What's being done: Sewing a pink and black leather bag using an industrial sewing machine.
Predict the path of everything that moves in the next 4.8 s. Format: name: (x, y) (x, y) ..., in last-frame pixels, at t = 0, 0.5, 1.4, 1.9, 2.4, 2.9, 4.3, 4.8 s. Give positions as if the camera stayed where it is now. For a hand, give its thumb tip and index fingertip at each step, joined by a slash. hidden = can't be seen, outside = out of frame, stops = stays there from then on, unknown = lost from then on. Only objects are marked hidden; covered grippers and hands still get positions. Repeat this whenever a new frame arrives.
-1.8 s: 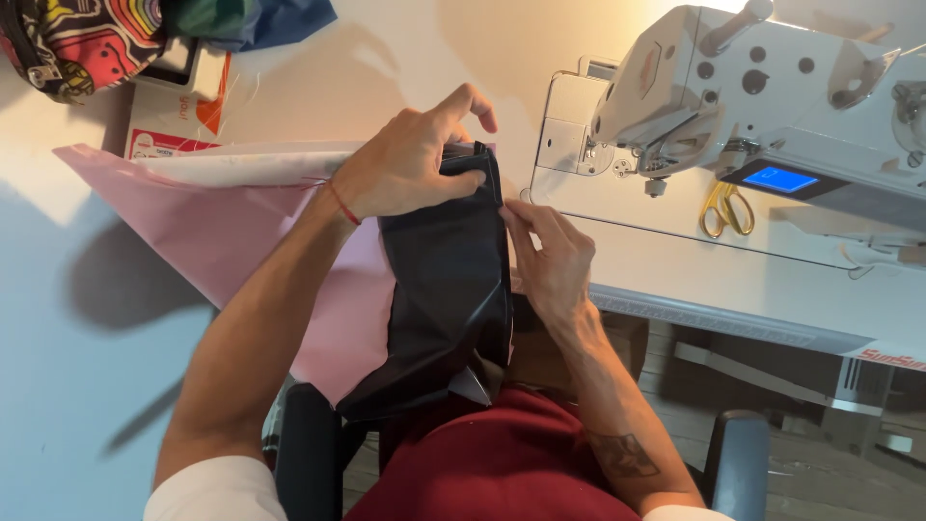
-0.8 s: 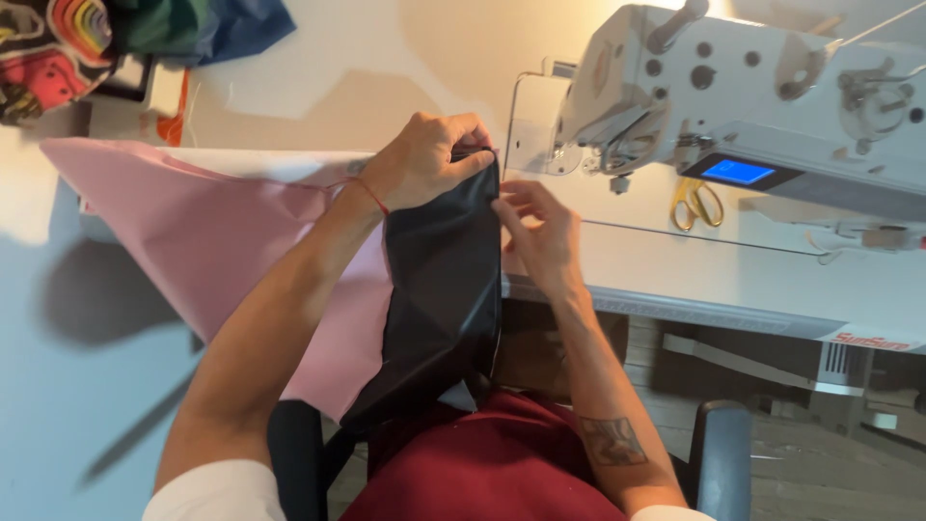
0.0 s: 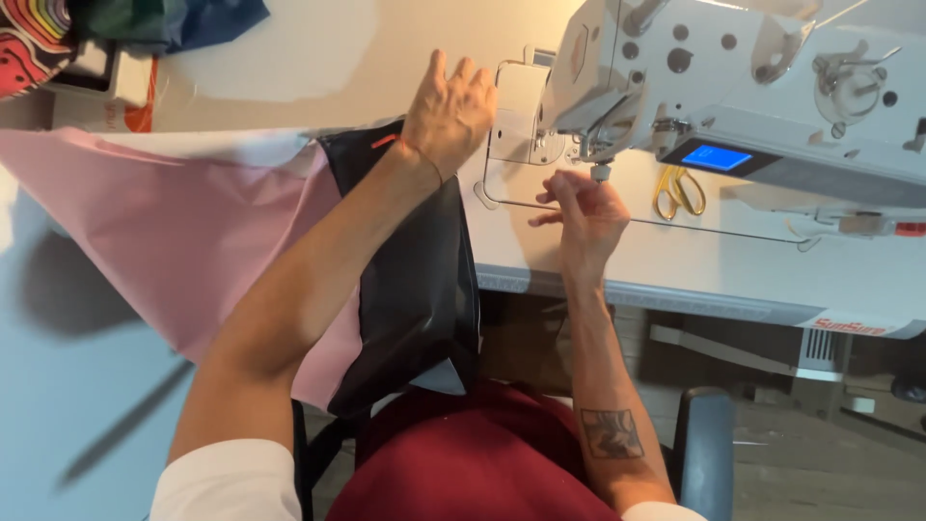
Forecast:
left hand: (475, 102)/(476, 91) (505, 116)/(508, 107) (524, 141)/(549, 118) (520, 141)/(543, 113) (523, 140)/(540, 120) (526, 168)/(537, 155) (516, 201)/(517, 208) unknown
right hand: (561, 175)/(560, 169) (525, 206)/(523, 199) (577, 127)/(573, 128) (553, 145)/(553, 145) (584, 130)/(580, 133) (521, 198)/(525, 196) (523, 215)/(532, 207) unknown

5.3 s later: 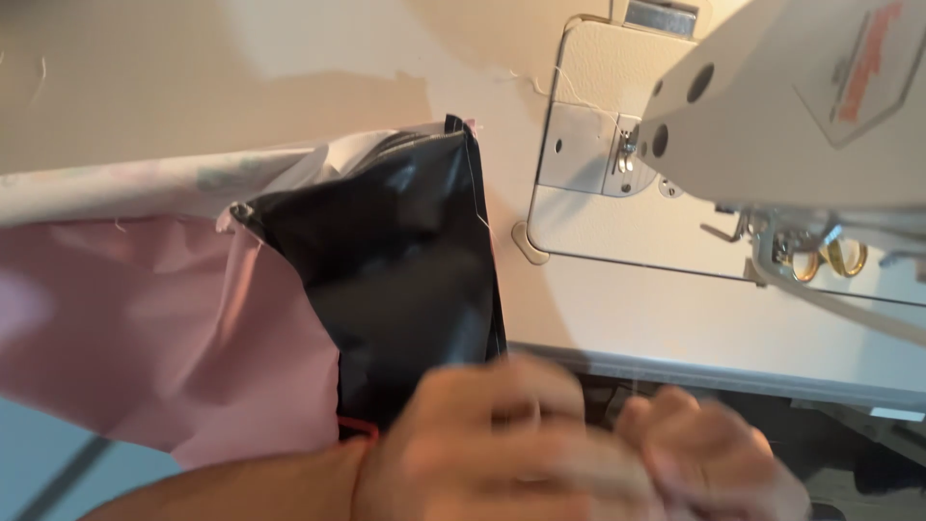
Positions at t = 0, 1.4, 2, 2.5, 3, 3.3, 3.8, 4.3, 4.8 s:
white sewing thread: hidden hidden (616, 156) hidden hidden hidden hidden hidden (596, 409)
left hand: (587, 491)/(617, 486) (600, 155)/(567, 159) (607, 150)/(550, 166) (579, 146)/(559, 152) (581, 151)/(544, 173) unknown
right hand: (654, 483)/(670, 476) (633, 170)/(650, 173) (616, 172)/(625, 185) (643, 161)/(656, 172) (638, 153)/(646, 175) (634, 149)/(652, 176) (646, 143)/(668, 176) (622, 218)/(660, 207) (576, 421)/(604, 427)

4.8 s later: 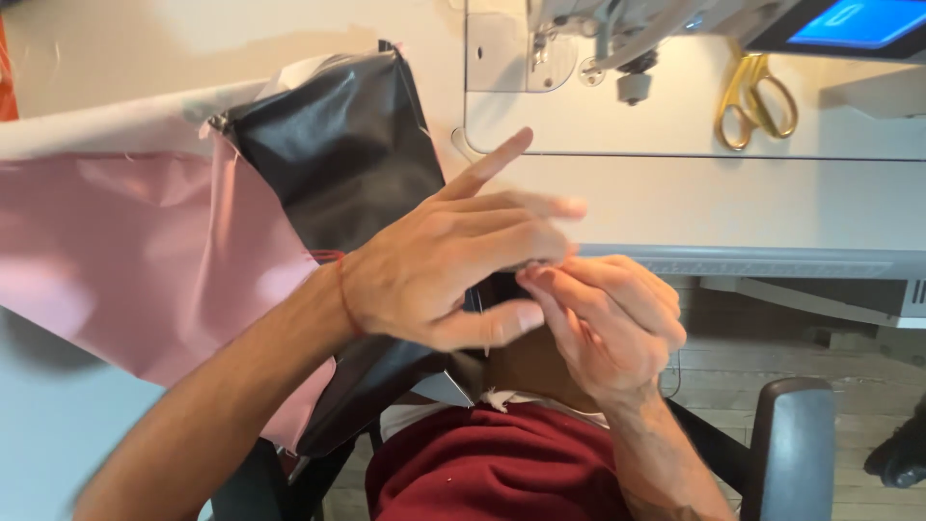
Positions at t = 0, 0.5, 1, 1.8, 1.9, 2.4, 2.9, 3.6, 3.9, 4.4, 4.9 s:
white sewing thread: (538, 260) (543, 129) hidden hidden hidden hidden hidden (546, 29) (542, 26) hidden hidden
left hand: (534, 308)/(552, 266) (535, 138)/(525, 121) (522, 49)/(502, 45) (504, 37)/(485, 47) (505, 37)/(486, 42) (510, 29)/(483, 43) (509, 28)/(480, 46) (502, 19)/(477, 29) (503, 20)/(479, 26) (500, 24)/(478, 35) (505, 22)/(489, 22)
right hand: (524, 276)/(543, 271) (547, 141)/(557, 130) (554, 71)/(562, 65) (577, 86)/(604, 58) (576, 85)/(604, 59) (567, 79)/(590, 59) (565, 79)/(587, 72) (566, 72)/(593, 71) (558, 68)/(590, 53) (553, 57)/(588, 37) (579, 73)/(612, 49)

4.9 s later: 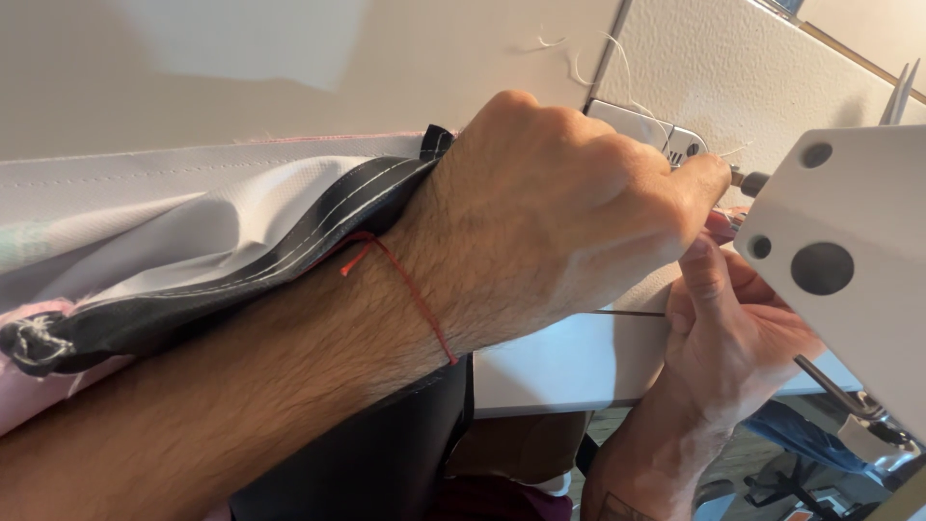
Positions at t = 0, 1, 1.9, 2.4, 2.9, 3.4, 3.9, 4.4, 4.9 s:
left hand: (684, 212)/(650, 185) (708, 241)/(651, 208) (689, 211)/(687, 165) (699, 206)/(673, 171) (692, 204)/(676, 167) (698, 213)/(688, 168) (704, 208)/(670, 168) stops
right hand: (697, 241)/(747, 223) (702, 238)/(738, 225) (707, 230)/(727, 225) (707, 230)/(752, 213) (706, 226)/(744, 213) (700, 225)/(727, 217) (702, 228)/(739, 213) (700, 225)/(733, 220) (705, 227)/(747, 213)

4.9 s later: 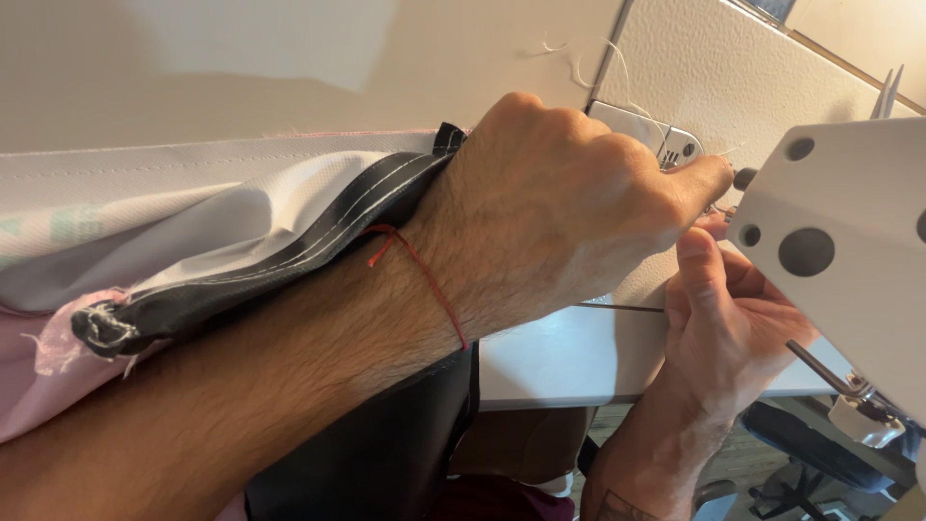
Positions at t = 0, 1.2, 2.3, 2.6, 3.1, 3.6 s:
left hand: (686, 213)/(659, 177) (691, 229)/(640, 208) (702, 213)/(668, 179) (701, 219)/(657, 178) stops

